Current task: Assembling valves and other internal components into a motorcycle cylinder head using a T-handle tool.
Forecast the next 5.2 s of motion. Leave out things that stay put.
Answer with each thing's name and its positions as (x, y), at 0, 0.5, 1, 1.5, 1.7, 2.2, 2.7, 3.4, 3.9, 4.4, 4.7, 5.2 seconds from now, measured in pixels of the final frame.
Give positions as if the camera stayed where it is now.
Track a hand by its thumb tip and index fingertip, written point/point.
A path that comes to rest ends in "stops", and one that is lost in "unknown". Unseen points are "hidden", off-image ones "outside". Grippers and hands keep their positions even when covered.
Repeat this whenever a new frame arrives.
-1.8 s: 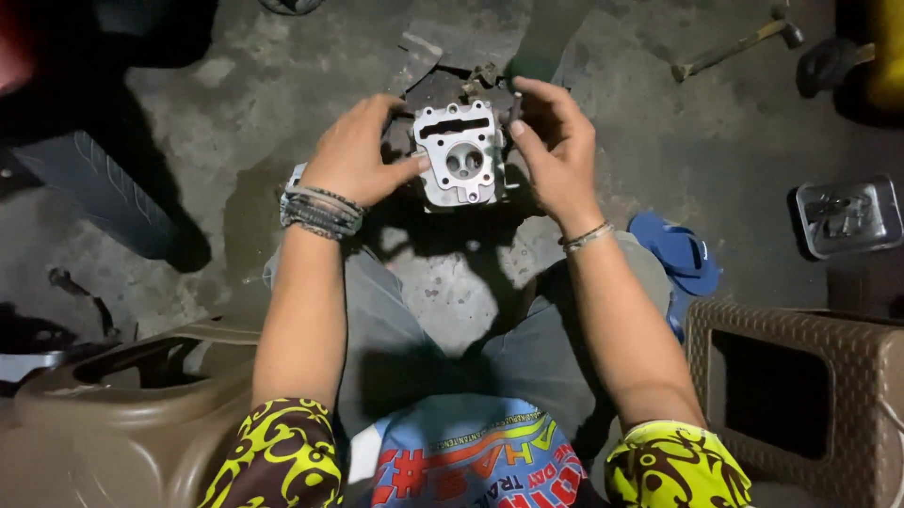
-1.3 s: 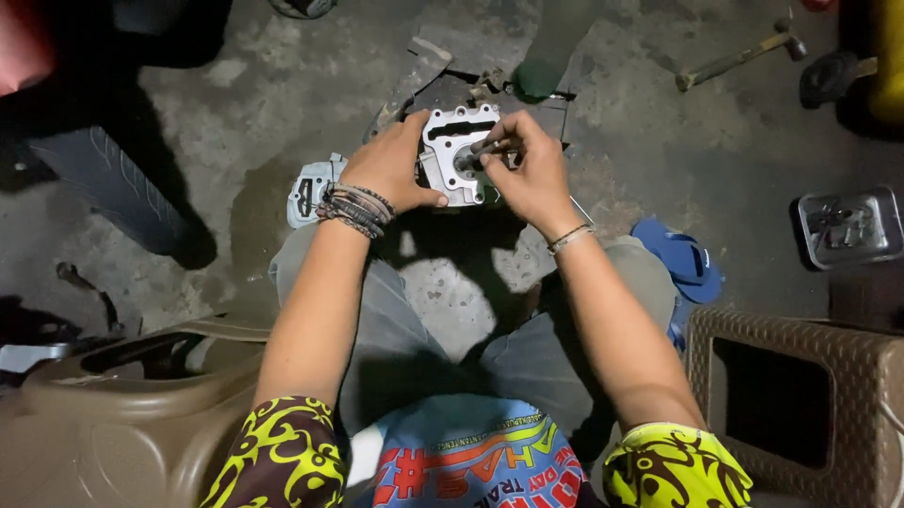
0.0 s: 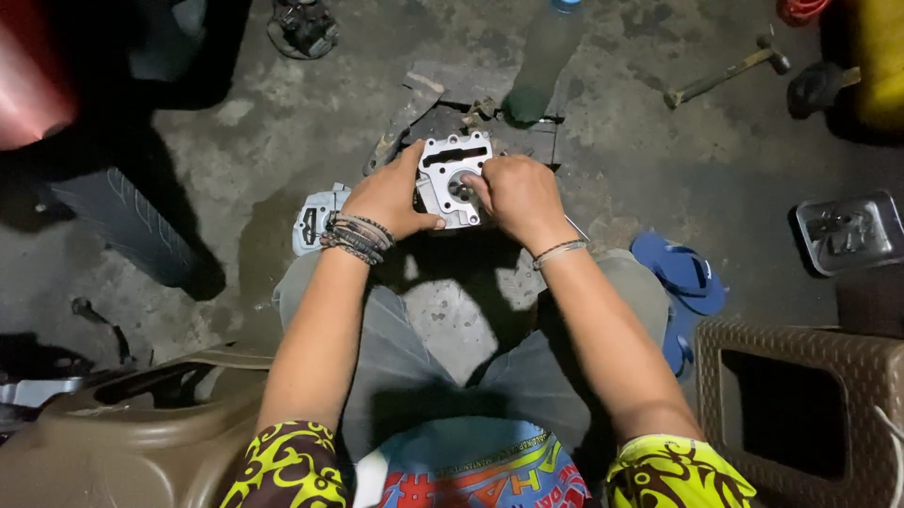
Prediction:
slim metal hand tool: (468, 188) (466, 189) (469, 188) (472, 187) (475, 190) (507, 169) (465, 190) stops
right hand: (471, 181)/(495, 186) (470, 183)/(494, 192) (477, 176)/(498, 190) (478, 176)/(501, 189) (476, 198)/(484, 190) (520, 167)/(522, 158) (469, 193)/(473, 187) (472, 180)/(497, 194) (478, 167)/(504, 190) (480, 184)/(502, 186) (481, 181)/(503, 203) (480, 190)/(501, 199)

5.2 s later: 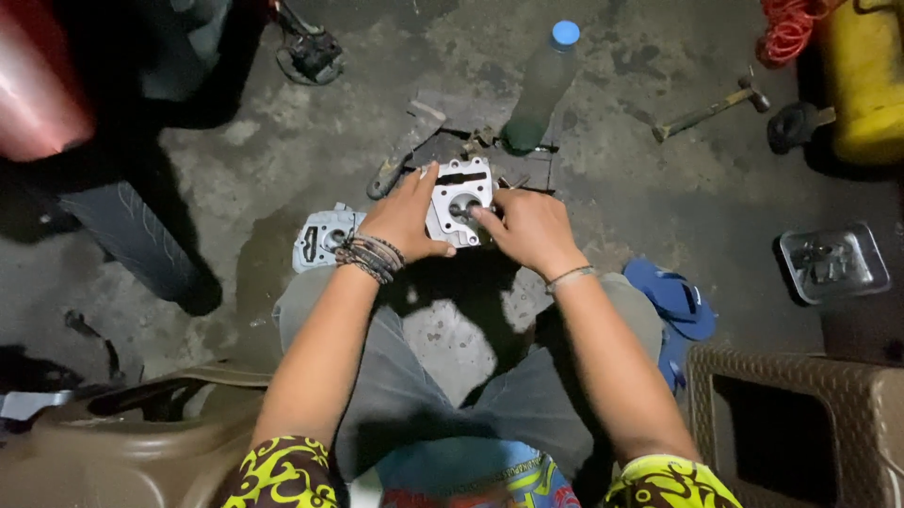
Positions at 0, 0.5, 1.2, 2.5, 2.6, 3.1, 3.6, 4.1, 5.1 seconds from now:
right hand: (482, 212)/(501, 221) (479, 220)/(500, 219) (480, 203)/(502, 215) (477, 211)/(492, 204) (477, 204)/(497, 215) (475, 209)/(493, 215) (481, 204)/(496, 200) (485, 211)/(496, 202) (481, 199)/(502, 214)

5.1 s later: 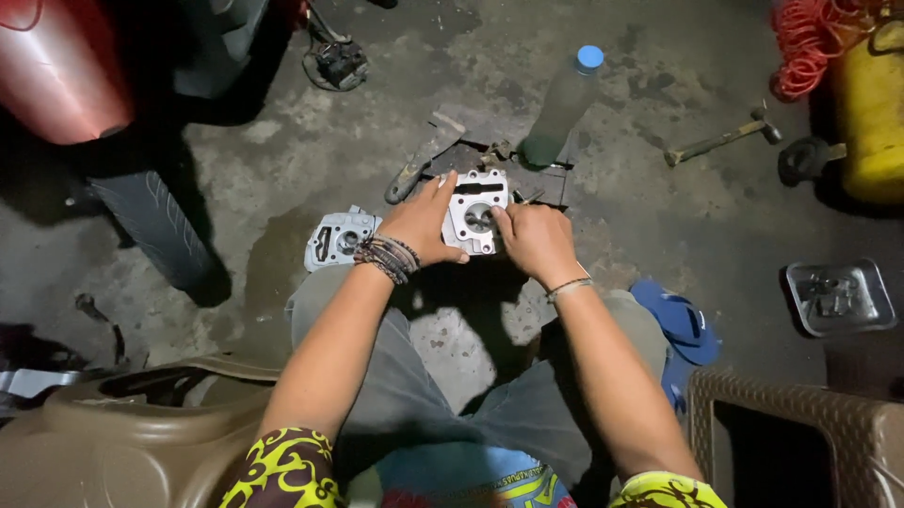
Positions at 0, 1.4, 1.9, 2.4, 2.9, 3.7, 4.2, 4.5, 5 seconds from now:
slim metal hand tool: (489, 217) (520, 206) (522, 185) (500, 217) (481, 202) (474, 216) stops
left hand: (466, 255)/(450, 172) (467, 257)/(452, 171) (467, 256)/(452, 172) (468, 258)/(454, 172) (467, 231)/(452, 163) (471, 214)/(469, 206) stops
right hand: (497, 213)/(517, 230) (532, 188)/(534, 208) (535, 193)/(531, 181) (493, 219)/(502, 213) (505, 215)/(522, 213) (534, 199)/(544, 206) (514, 226)/(524, 223) (506, 239)/(522, 235) (532, 224)/(546, 225)

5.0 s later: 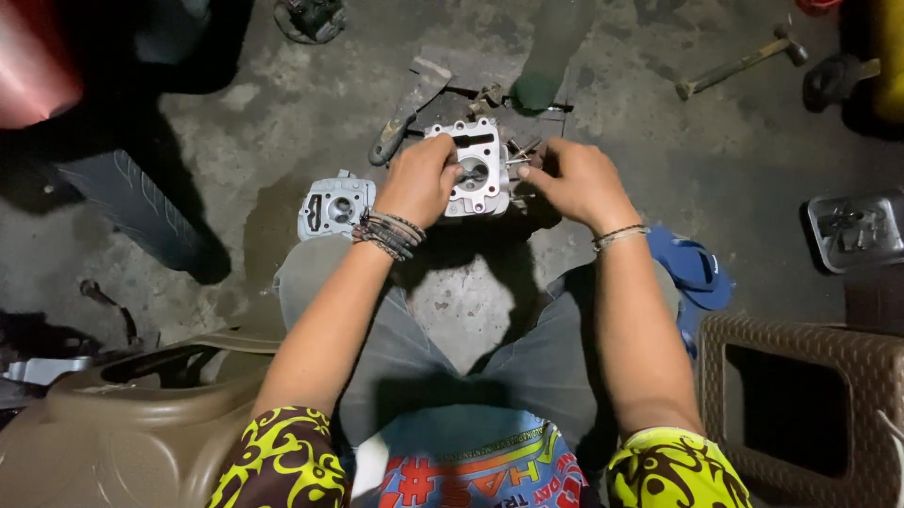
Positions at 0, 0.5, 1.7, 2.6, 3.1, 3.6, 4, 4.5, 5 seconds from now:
slim metal hand tool: (463, 171) (464, 169) (460, 170) (516, 126) (543, 140) (529, 187) (527, 187) (511, 181) (511, 185)
left hand: (457, 167)/(451, 163) (459, 170)/(457, 148) (450, 162)/(440, 170) (490, 145)/(484, 135) (463, 206)/(438, 111) (467, 223)/(450, 120) (476, 233)/(451, 118) (442, 216)/(440, 115) (458, 225)/(449, 115)
right hand: (526, 173)/(543, 174) (529, 175)/(542, 171) (525, 175)/(538, 169) (513, 153)/(504, 146) (552, 151)/(557, 148) (543, 196)/(548, 185) (541, 194)/(543, 184) (522, 170)/(527, 192) (524, 184)/(543, 204)

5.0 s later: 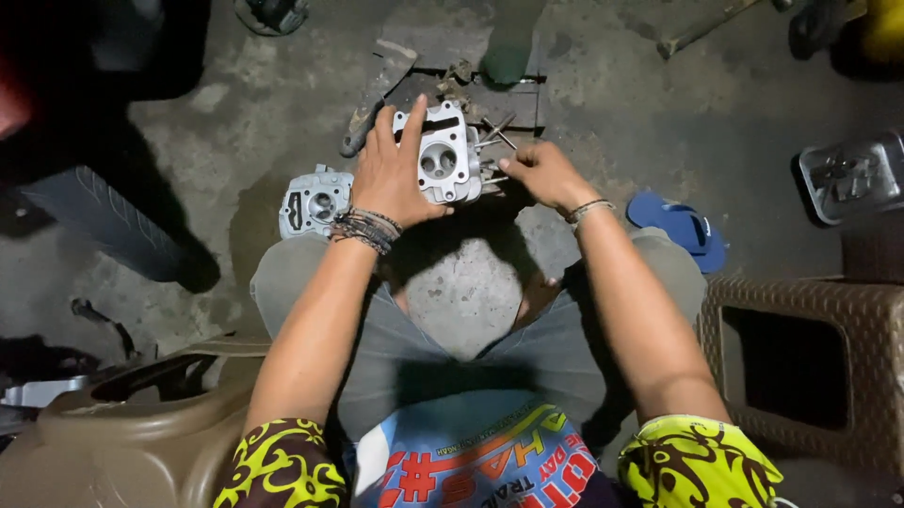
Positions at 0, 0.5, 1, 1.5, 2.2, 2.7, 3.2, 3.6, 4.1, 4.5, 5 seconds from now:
slim metal hand tool: (493, 165) (499, 166) (497, 169) (497, 165) (502, 157) (496, 164) (530, 130) (471, 158) stops
left hand: (441, 213)/(419, 99) (452, 211)/(419, 100) (452, 211)/(419, 102) (453, 213)/(419, 105) (455, 213)/(421, 105) (455, 212)/(423, 106) (454, 212)/(427, 97) (462, 210)/(445, 93) (466, 207)/(440, 93) stops
right hand: (506, 164)/(527, 182) (509, 161)/(518, 180) (507, 169)/(516, 188) (505, 167)/(523, 187) (508, 162)/(512, 152) (511, 163)/(519, 165) (533, 137)/(534, 126) (478, 152)/(483, 144) (480, 145)/(485, 148) (480, 159)/(482, 141) (489, 140)/(512, 145)

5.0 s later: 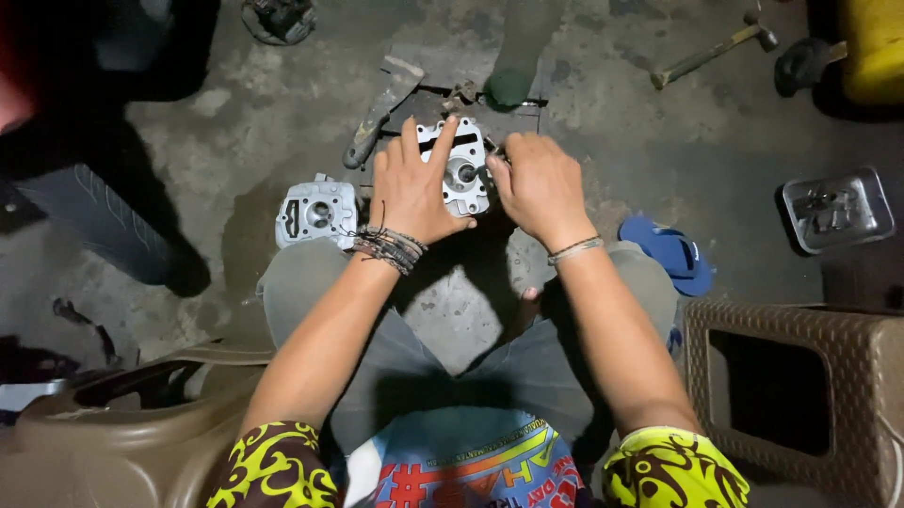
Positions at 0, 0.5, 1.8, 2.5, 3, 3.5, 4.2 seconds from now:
right hand: (491, 157)/(514, 162) (480, 163)/(511, 175) (474, 164)/(504, 172) (481, 170)/(503, 176) (478, 177)/(503, 188) (487, 167)/(490, 164) (486, 154)/(506, 172)

